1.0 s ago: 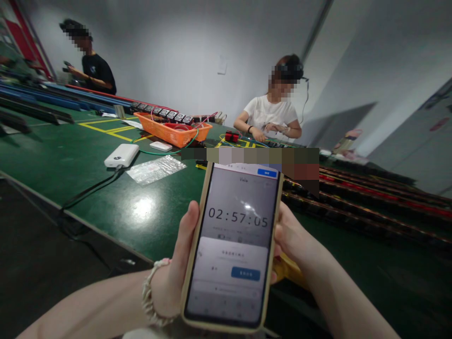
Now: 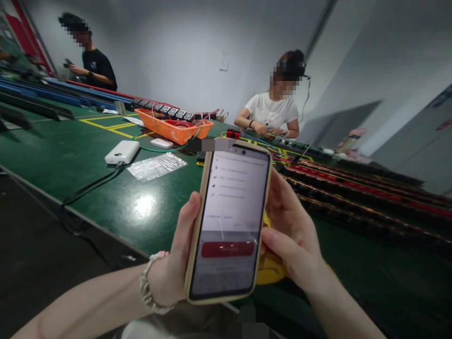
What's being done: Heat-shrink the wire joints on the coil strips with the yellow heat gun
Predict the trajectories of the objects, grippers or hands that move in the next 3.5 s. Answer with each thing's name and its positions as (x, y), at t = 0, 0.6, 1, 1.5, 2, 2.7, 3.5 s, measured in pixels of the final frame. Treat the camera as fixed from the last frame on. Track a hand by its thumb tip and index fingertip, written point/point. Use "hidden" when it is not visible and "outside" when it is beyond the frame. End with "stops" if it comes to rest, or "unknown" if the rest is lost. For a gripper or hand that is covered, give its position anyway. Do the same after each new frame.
smartphone in beige case: (229, 222) (238, 232) (232, 228) stops
left hand: (198, 193)/(250, 193) (205, 215)/(258, 220) (197, 204)/(254, 209) (199, 201)/(251, 203) stops
right hand: (262, 225)/(269, 166) (270, 203)/(283, 165) (257, 224)/(273, 162) (266, 221)/(270, 162) (261, 218)/(267, 162) stops

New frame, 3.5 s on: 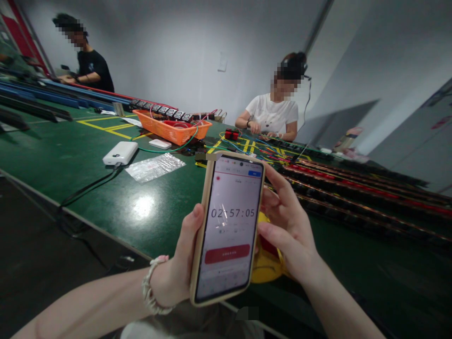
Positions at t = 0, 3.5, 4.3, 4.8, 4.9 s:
smartphone in beige case: (228, 229) (221, 213) (216, 222) (206, 204) (204, 200)
left hand: (201, 203)/(248, 205) (182, 209)/(237, 196) (191, 210)/(234, 198) unknown
right hand: (258, 219)/(265, 164) (230, 255)/(244, 181) (225, 236)/(230, 174) unknown

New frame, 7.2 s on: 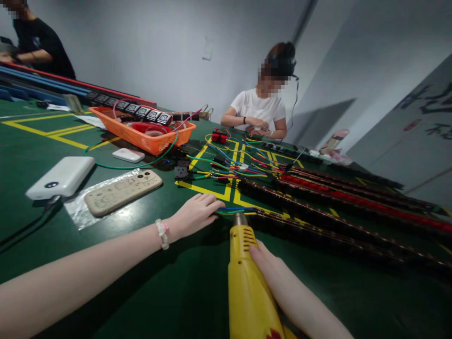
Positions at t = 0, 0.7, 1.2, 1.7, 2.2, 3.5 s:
yellow heat gun: (250, 287) (253, 316) (253, 316) (251, 305) (259, 304) (239, 295)
coil strip's colored lead wires: (230, 211) (232, 224) (223, 225) (224, 221) (229, 234) (218, 231)
left hand: (216, 216)/(222, 207) (215, 217)/(219, 215) (211, 214)/(218, 209) (213, 211)/(218, 201) (215, 217)/(214, 211) (206, 194)/(197, 207)

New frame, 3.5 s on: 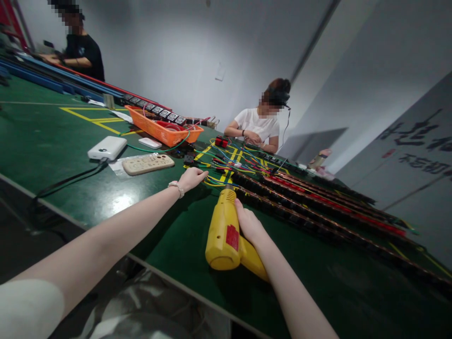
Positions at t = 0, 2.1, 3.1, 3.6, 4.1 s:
yellow heat gun: (224, 232) (213, 228) (218, 229) (244, 230) hidden
right hand: (236, 200)/(231, 214) (225, 205)/(223, 200) (231, 202)/(228, 205) (256, 207)/(251, 212) unknown

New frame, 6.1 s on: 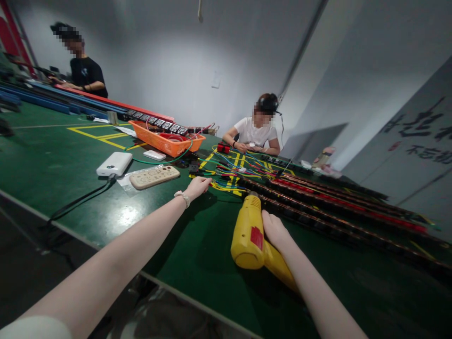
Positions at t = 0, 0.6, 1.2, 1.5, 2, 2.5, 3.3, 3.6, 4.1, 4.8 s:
yellow heat gun: (249, 234) (210, 230) (211, 233) (236, 232) (245, 236) (216, 235) (210, 235) (232, 233) (245, 234) (203, 231)
right hand: (263, 212)/(258, 220) (223, 208)/(222, 211) (225, 206)/(223, 211) (250, 208)/(246, 215) (258, 214)/(254, 212) (229, 210)/(226, 210) (225, 203)/(223, 217) (248, 206)/(243, 216) (259, 212)/(255, 210) (218, 201)/(216, 209)

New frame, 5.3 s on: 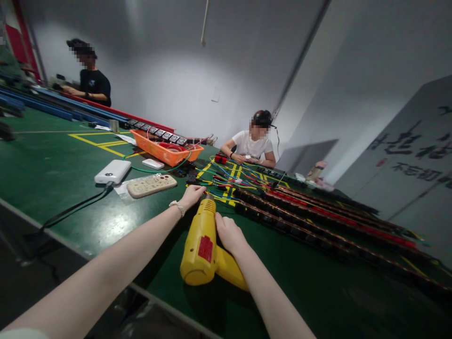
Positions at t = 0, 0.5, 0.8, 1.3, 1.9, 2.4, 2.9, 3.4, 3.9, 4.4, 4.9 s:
yellow heat gun: (200, 244) (235, 245) (236, 244) (207, 242) (197, 242) (235, 246) (234, 250) (231, 252) (198, 250) (197, 249) (233, 250)
right hand: (217, 213)/(214, 226) (249, 221)/(245, 226) (250, 222)/(246, 224) (221, 214)/(217, 220) (214, 211)/(212, 223) (248, 218)/(245, 231) (247, 224)/(243, 224) (243, 224)/(238, 225) (212, 217)/(210, 224) (212, 214)/(210, 224) (247, 221)/(242, 225)

